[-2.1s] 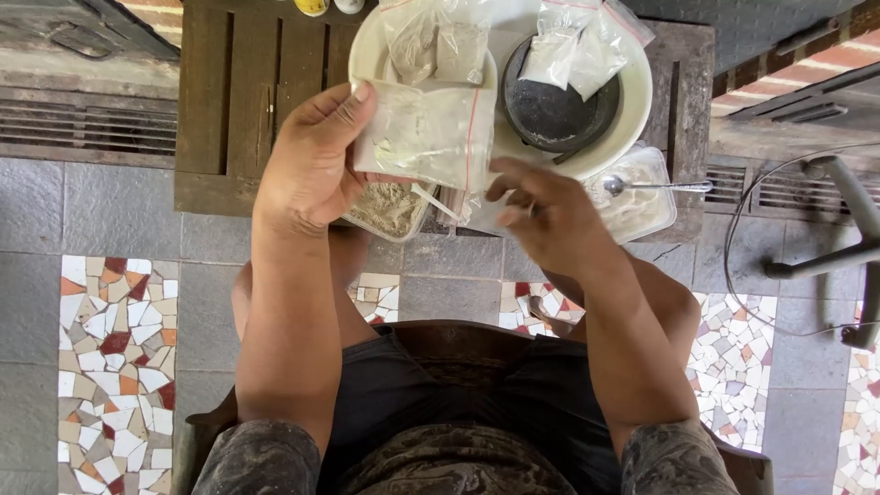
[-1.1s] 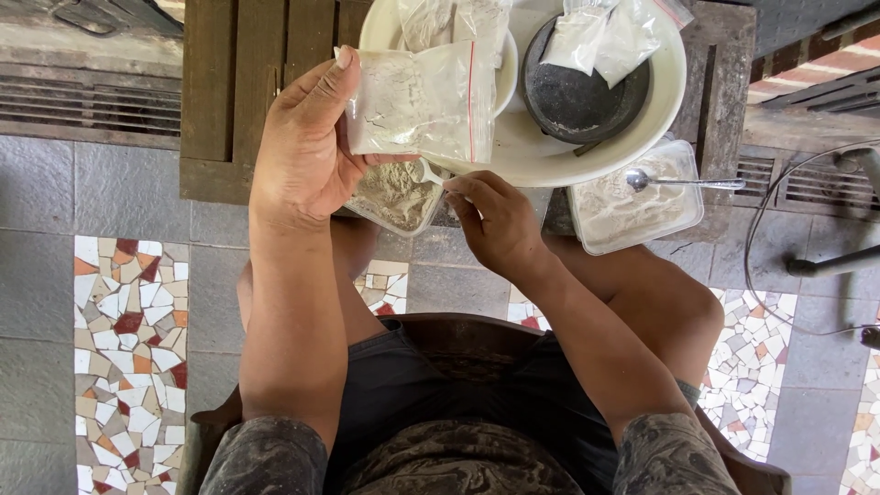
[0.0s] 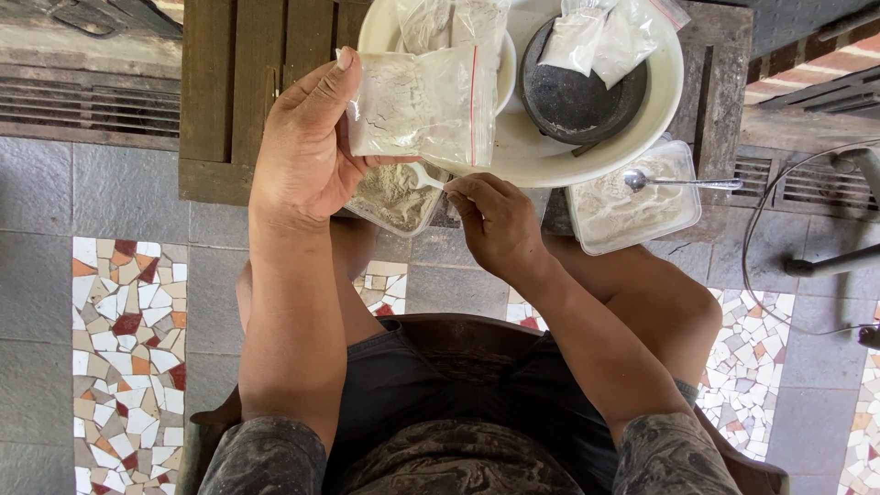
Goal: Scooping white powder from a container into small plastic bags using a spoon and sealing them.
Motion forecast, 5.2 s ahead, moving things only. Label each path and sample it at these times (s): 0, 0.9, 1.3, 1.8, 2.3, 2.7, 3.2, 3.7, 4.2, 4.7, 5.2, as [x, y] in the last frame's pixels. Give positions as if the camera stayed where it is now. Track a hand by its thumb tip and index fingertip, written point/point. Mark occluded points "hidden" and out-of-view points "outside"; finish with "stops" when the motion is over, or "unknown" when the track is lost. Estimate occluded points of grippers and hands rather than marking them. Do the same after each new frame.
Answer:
small clear zip bag with powder: [422, 104] [395, 88] [401, 97] [415, 116] [430, 116] [445, 128] [445, 130] [446, 127] [407, 95] [355, 68] [369, 72]
white plastic spoon: [440, 186] [499, 192] [606, 181] [609, 159] [592, 156] [563, 149] [561, 145] [572, 146] [616, 138] [436, 186] [444, 187]
left hand: [350, 60]/[383, 64] [321, 43]/[366, 55] [333, 46]/[373, 67] [354, 57]/[388, 74] [368, 65]/[395, 81] [380, 76]/[410, 81] [380, 75]/[414, 79] [383, 81]/[411, 72] [332, 52]/[370, 62] [258, 29]/[313, 27] [271, 33]/[329, 32]
right hand: [455, 194]/[449, 187] [552, 177]/[536, 185] [723, 196]/[716, 189] [712, 184]/[707, 178] [663, 180]/[673, 173] [625, 180]/[611, 170] [639, 172]/[608, 167] [654, 171]/[637, 168] [723, 175]/[707, 175] [457, 195]/[453, 190] [456, 196]/[454, 195]

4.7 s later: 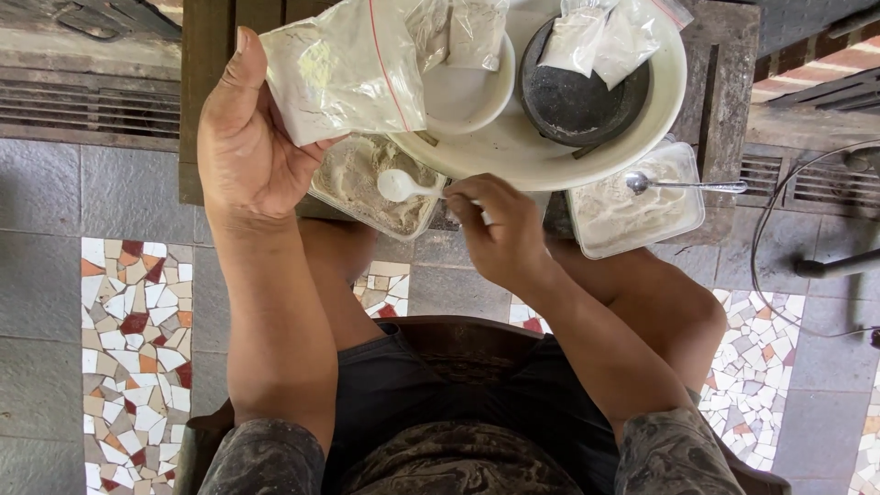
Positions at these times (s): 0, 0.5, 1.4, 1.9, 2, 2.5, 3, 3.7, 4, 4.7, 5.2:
small clear zip bag with powder: [344, 74] [358, 79] [364, 82] [359, 96] [363, 100] [391, 121] [395, 122] [398, 124] [410, 129] [440, 147] [442, 146]
white plastic spoon: [429, 191] [438, 192] [434, 188] [538, 188] [565, 184] [579, 171] [580, 175] [579, 172] [565, 175] [539, 164] [547, 161]
left hand: [243, 38]/[301, 33] [257, 41]/[317, 38] [263, 42]/[326, 42] [267, 41]/[325, 50] [274, 42]/[335, 52] [317, 59]/[367, 70] [319, 58]/[361, 71] [325, 58]/[364, 73] [339, 66]/[376, 79] [386, 89]/[424, 100] [391, 89]/[428, 106]
right hand: [451, 200]/[447, 195] [450, 200]/[448, 199] [450, 197]/[446, 192] [616, 192]/[604, 188] [665, 204]/[671, 190] [686, 202]/[677, 192] [680, 201]/[676, 191] [672, 197]/[666, 191] [650, 195]/[631, 192] [613, 195]/[587, 188] [631, 191]/[601, 188]

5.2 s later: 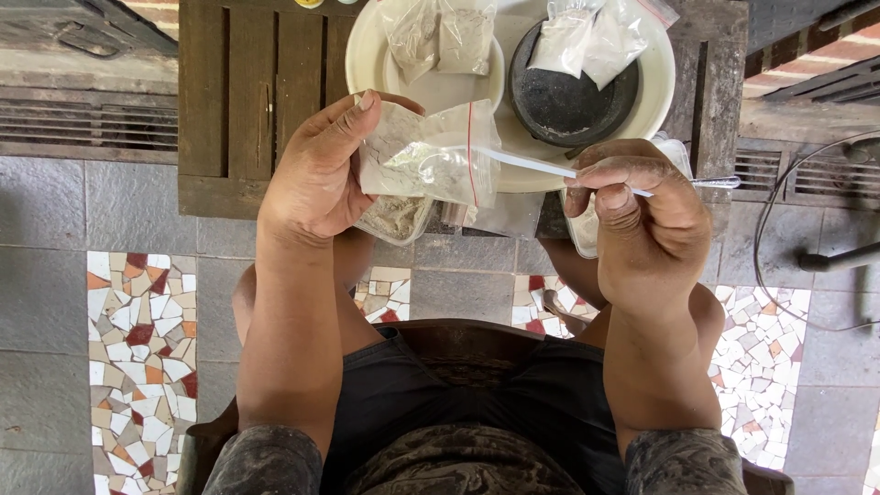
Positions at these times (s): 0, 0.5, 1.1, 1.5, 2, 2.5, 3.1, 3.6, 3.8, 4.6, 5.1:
small clear zip bag with powder: [428, 151] [427, 152] [391, 132] [347, 105] [354, 103] [351, 106] [339, 104] [339, 105] [343, 104] stops
white plastic spoon: [528, 162] [538, 163] [553, 156] [431, 191] [393, 190] [383, 184] [371, 178] [387, 200] [398, 198] [406, 202] [406, 202]
left hand: [375, 98]/[413, 112] [370, 96]/[410, 111] [324, 73]/[373, 102] [262, 52]/[309, 73] [267, 53]/[321, 75] [263, 58]/[322, 75] [245, 59]/[304, 63] [242, 62]/[307, 58] [248, 62]/[309, 52] [249, 66]/[308, 58] [254, 67]/[315, 51]
right hand: [611, 190]/[582, 188] [623, 186]/[598, 175] [642, 194]/[642, 184] [463, 201]/[456, 195] [415, 203]/[410, 200] [409, 198]/[402, 191] [401, 198]/[380, 199] [410, 226]/[401, 232] [418, 224]/[408, 221] [420, 230]/[418, 221] [426, 223]/[422, 213]

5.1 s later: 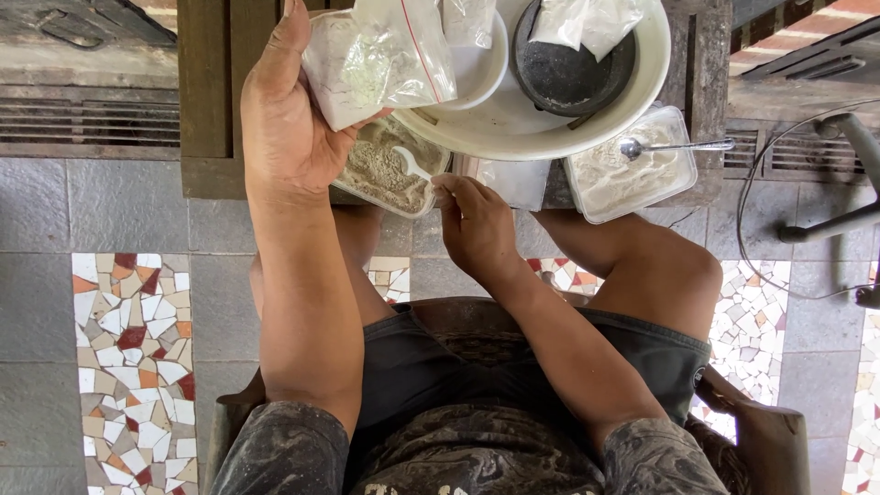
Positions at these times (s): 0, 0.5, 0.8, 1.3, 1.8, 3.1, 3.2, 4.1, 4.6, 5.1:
small clear zip bag with powder: [377, 62] [373, 62] [354, 54] [368, 51] [399, 77] [449, 100] [448, 102] [450, 91] [413, 55] [409, 65]
white plastic spoon: [422, 172] [433, 167] [464, 159] [582, 131] [606, 94] [567, 96] [573, 95] [646, 80] [534, 140] [446, 166]
left hand: [295, 15]/[342, 10] [289, 13]/[340, 24] [267, 2]/[312, 10] [285, 1]/[339, 21] [330, 16]/[371, 36] [391, 33]/[427, 59] [393, 39]/[427, 58] [395, 43]/[412, 48] [352, 12]/[379, 30] [344, 12]/[372, 11]
right hand: [443, 192]/[437, 183] [457, 182]/[452, 177] [510, 165]/[494, 162] [696, 130]/[702, 117] [734, 97]/[727, 96] [641, 115]/[611, 120] [656, 113]/[624, 117] [752, 116]/[730, 116] [575, 142]/[567, 155] [464, 183]/[457, 153]

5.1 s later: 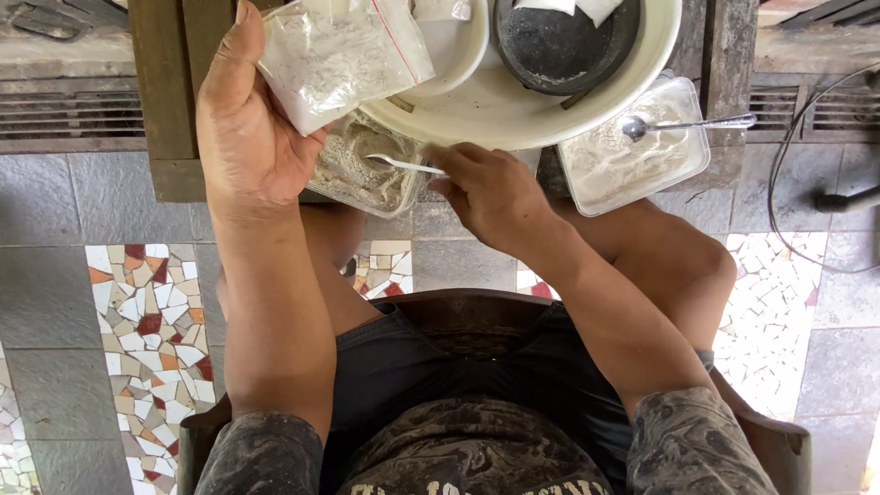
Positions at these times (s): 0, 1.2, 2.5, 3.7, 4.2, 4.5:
small clear zip bag with powder: [344, 60] [354, 65] [366, 73] [310, 61] [330, 62] [335, 55]
left hand: [244, 10]/outside [251, 24]/outside [258, 28]/outside [187, 13]/outside [216, 8]/outside [235, 5]/[283, 1]
right hand: [434, 181]/[424, 149] [423, 227]/[430, 170] [400, 214]/[410, 219] [424, 210]/[426, 222] [430, 171]/[417, 163] [428, 170]/[421, 155]

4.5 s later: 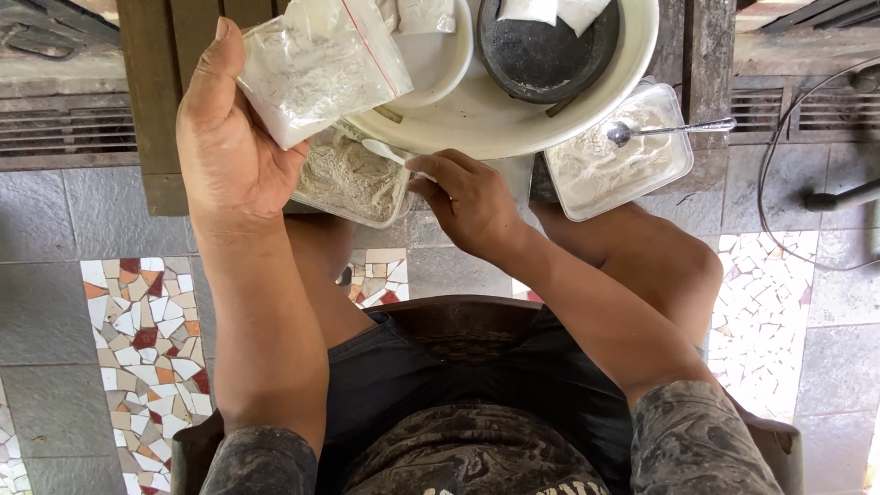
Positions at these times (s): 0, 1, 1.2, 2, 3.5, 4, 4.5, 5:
small clear zip bag with powder: [322, 71] [331, 47] [328, 55] [305, 52] [357, 81] [395, 93] [397, 87] [402, 86]
white plastic spoon: [399, 159] [392, 173] [397, 159] [580, 89] [554, 52] [505, 71] [496, 69] [513, 58]
left hand: [223, 27]/[270, 21] outside [232, 11]/outside [200, 9]/[253, 10] [274, 27]/[329, 31] [317, 37]/[372, 44] [320, 31]/[376, 45] [324, 25]/[390, 39]
right hand: [418, 179]/[411, 165] [406, 185]/[403, 176] [418, 165]/[413, 161] [794, 67]/[734, 77] [679, 29]/[634, 38] [588, 55]/[556, 68] [577, 66]/[543, 67] [600, 50]/[562, 59]

